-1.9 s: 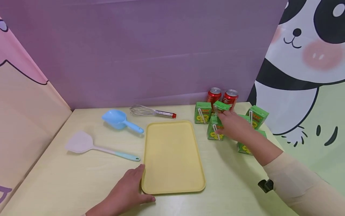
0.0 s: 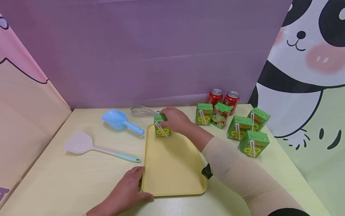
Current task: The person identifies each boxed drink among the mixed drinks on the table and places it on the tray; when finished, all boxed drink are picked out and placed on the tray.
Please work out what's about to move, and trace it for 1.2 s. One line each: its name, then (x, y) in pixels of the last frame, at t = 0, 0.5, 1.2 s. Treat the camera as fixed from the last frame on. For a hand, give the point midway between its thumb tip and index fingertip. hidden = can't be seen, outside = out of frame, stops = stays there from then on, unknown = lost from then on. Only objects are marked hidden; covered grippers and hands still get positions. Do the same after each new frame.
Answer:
right hand: (167, 119) (163, 119) (197, 103)

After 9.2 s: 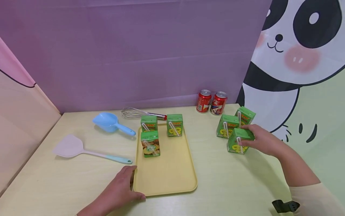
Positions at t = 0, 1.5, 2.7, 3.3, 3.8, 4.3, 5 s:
green juice box: (240, 141) (187, 135) (175, 140) stops
green juice box: (227, 126) (227, 126) (227, 126) (226, 127) (226, 127) (224, 128) (202, 137)
right hand: (242, 134) (194, 130) (193, 124) (226, 116) (229, 120) (226, 121) (204, 132)

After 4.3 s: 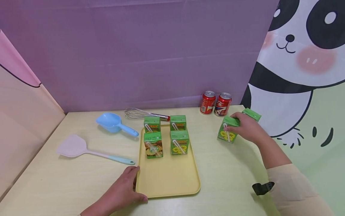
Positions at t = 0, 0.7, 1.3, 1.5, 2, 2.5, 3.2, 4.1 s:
green juice box: (229, 130) (206, 139) (178, 157) (168, 161) (154, 168) stops
green juice box: (252, 115) (252, 115) (252, 115) (252, 115) (252, 115) (252, 115) (252, 115) (247, 122)
right hand: (231, 123) (208, 133) (181, 151) (171, 156) (157, 162) (157, 162) (190, 127) (250, 110)

